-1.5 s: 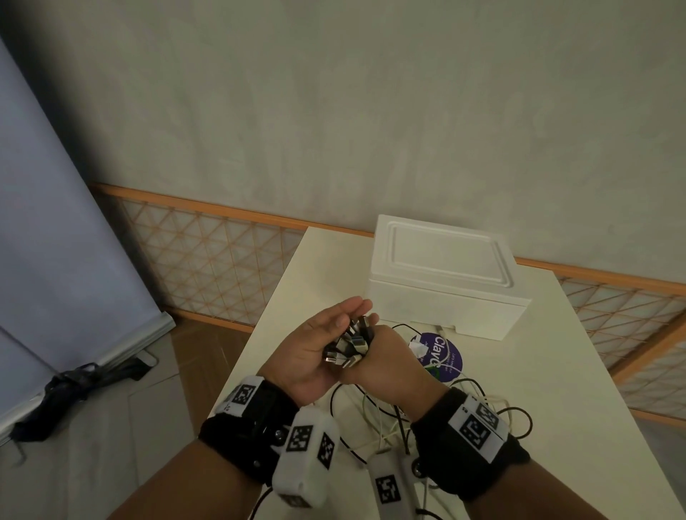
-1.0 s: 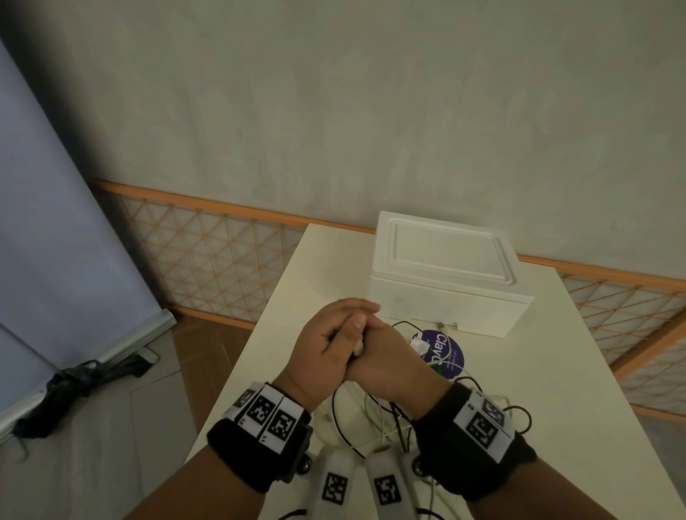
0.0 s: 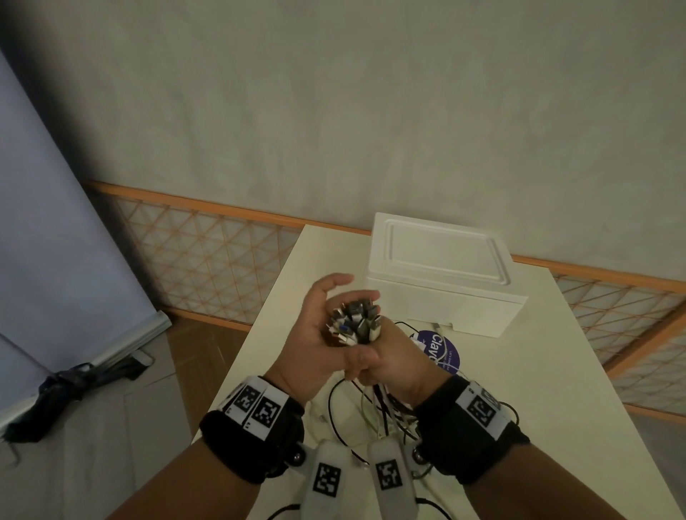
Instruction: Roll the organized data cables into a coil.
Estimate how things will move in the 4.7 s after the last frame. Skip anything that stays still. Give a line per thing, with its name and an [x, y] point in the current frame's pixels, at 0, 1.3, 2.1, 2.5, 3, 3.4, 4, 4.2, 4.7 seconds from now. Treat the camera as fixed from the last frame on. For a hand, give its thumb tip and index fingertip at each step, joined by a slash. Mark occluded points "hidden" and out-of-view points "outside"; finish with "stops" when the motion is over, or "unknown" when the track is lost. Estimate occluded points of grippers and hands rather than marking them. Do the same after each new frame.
bundle of black and white data cables: [355, 324] [378, 418] [360, 378] [389, 370] [411, 367] [418, 371] [413, 393] [414, 395] [356, 387]
left hand: [375, 351]/[357, 285] [346, 384]/[363, 346] [316, 385]/[320, 376] [285, 354]/[285, 358] [287, 353]/[288, 357] [298, 363]/[299, 365] [273, 357]/[273, 362] [289, 365]/[291, 370] [306, 388]/[304, 382]
right hand: [345, 375]/[341, 361] [346, 378]/[338, 392] [359, 384]/[368, 379] [473, 392]/[474, 381] [473, 410]/[481, 348] [344, 364]/[345, 369] [462, 429]/[480, 383] [494, 435]/[505, 392] [355, 396]/[362, 393]

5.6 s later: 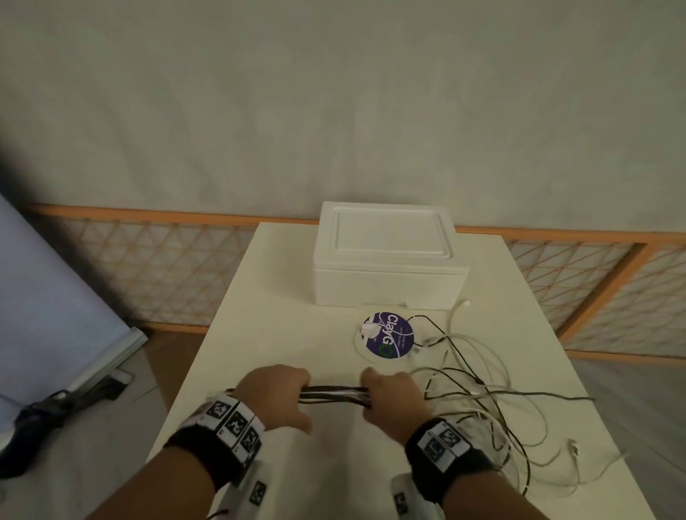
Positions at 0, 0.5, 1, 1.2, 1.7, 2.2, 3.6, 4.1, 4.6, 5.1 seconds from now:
bundle of black and white data cables: [348, 396] [386, 368] [370, 370] [361, 365] [361, 333] [346, 338] [353, 341] [339, 353] [327, 339] [323, 344]
left hand: [319, 424]/[309, 389] [245, 370]/[241, 386] [241, 358]/[240, 372] [233, 350]/[228, 361] [221, 330]/[222, 342] [297, 340]/[297, 351] [336, 300]/[354, 324] [279, 280]/[287, 308] [255, 282]/[268, 307] [254, 276]/[266, 304]
right hand: [363, 401]/[360, 385] [499, 376]/[503, 361] [406, 370]/[409, 376] [422, 398]/[424, 364] unknown

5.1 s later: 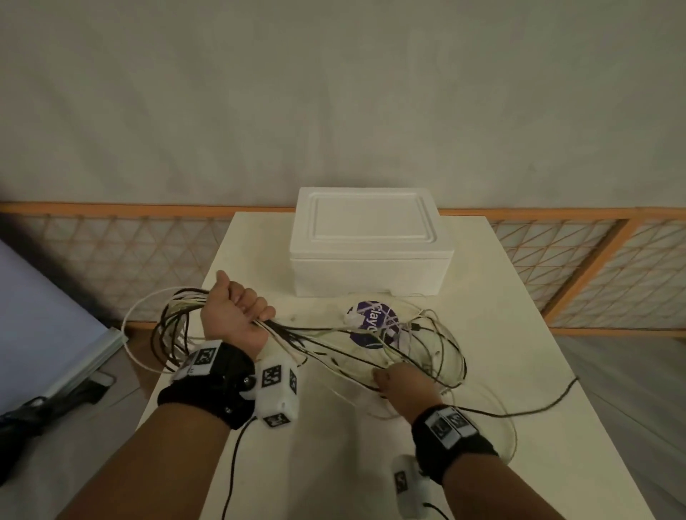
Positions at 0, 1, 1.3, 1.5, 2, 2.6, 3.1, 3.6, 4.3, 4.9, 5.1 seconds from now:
bundle of black and white data cables: [300, 340] [284, 335] [282, 340] [273, 328] [271, 324] [291, 323] [289, 303] [294, 319] [270, 295] [310, 308] [307, 294]
left hand: [220, 270]/[233, 301] [177, 268]/[195, 296] [181, 273]/[199, 301] [148, 269]/[167, 293] [159, 263]/[179, 290] [189, 256]/[208, 282] [153, 225]/[175, 254] [191, 256]/[211, 281] [119, 229]/[139, 253] [214, 236]/[230, 266] [207, 215]/[223, 250]
right hand: [375, 372]/[384, 385] [397, 389]/[424, 307] [399, 413]/[400, 350] [414, 393]/[415, 351] [436, 397]/[439, 343] [420, 363]/[424, 371] [418, 389]/[430, 351] [430, 331]/[434, 337] [458, 413]/[482, 374] [313, 333]/[304, 350] [358, 353]/[357, 346]

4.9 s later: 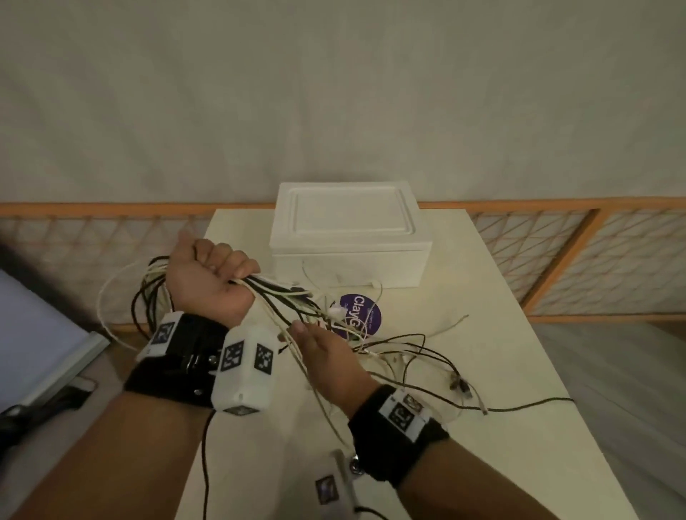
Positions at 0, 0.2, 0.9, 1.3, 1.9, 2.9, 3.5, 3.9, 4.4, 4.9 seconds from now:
bundle of black and white data cables: [287, 300] [285, 286] [285, 285] [292, 297] [283, 294] [314, 317] [314, 318] [301, 316] [298, 319] [301, 353]
left hand: [187, 230]/[202, 260] [177, 209]/[194, 243] [172, 211]/[191, 240] [184, 193]/[201, 233] [152, 218]/[167, 246] [234, 228]/[246, 267] [186, 260]/[205, 286] [280, 274]/[315, 271] [271, 291]/[308, 291] [196, 301]/[202, 313]
right hand: [290, 325]/[283, 343] [339, 344]/[339, 337] [415, 332]/[415, 338] [342, 362]/[347, 356] [479, 393]/[479, 361] [334, 346]/[328, 319] [492, 383]/[507, 356] [316, 324]/[310, 282] [302, 332]/[306, 334] [338, 392]/[359, 395]

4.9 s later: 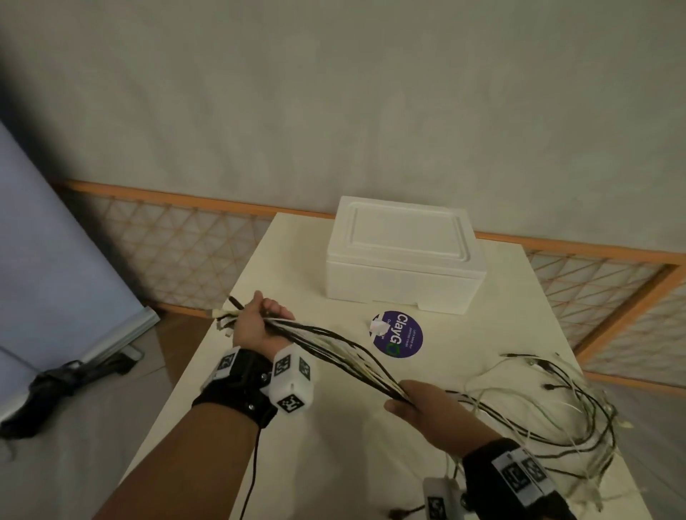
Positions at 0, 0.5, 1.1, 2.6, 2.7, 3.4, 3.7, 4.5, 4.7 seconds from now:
bundle of black and white data cables: [348, 357] [365, 366] [317, 350] [292, 353] [291, 349] [292, 356] stops
left hand: [260, 292]/[266, 303] [298, 276]/[310, 302] [317, 326]/[323, 311] [284, 325]/[285, 339] [283, 322]/[284, 337] [283, 327]/[292, 333] [284, 323]/[290, 334] [272, 326]/[275, 345] [275, 325]/[276, 342]
right hand: [380, 401]/[399, 409] [397, 389]/[403, 314] [315, 361]/[328, 344] [295, 354]/[305, 347] [298, 346]/[308, 345] [295, 364]/[289, 343] [305, 377]/[290, 357] [296, 371]/[306, 367] [302, 364]/[308, 368]

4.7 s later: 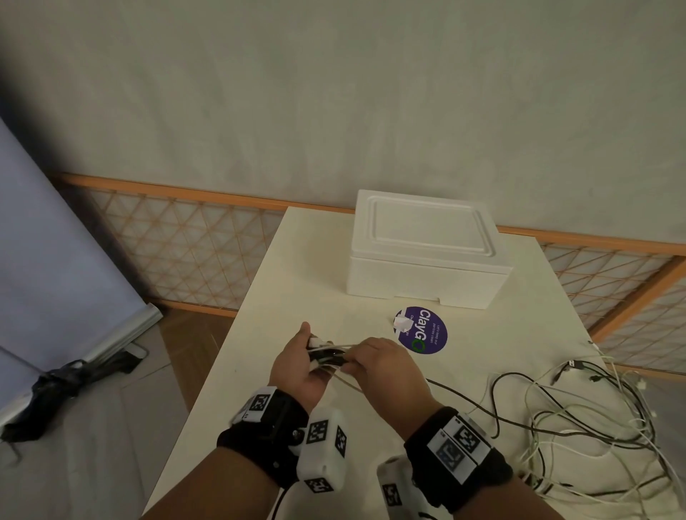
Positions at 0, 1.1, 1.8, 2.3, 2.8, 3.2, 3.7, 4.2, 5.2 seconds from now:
bundle of black and white data cables: [330, 357] [328, 354] [328, 358] [339, 327] [319, 326] [319, 321] [347, 361] [339, 349] [354, 356]
left hand: [309, 325]/[313, 343] [314, 328]/[326, 327] [318, 316]/[323, 335] [328, 339]/[336, 316] [363, 313]/[371, 310] [348, 305]/[363, 317] [327, 300]/[330, 304] [333, 295]/[333, 278] unknown
right hand: [343, 366]/[346, 369] [339, 360]/[347, 357] [340, 355]/[344, 353] [354, 332]/[354, 326] [345, 351]/[344, 335] [340, 357]/[333, 313] [325, 319]/[309, 279] [301, 287]/[300, 283] [295, 303]/[304, 308]

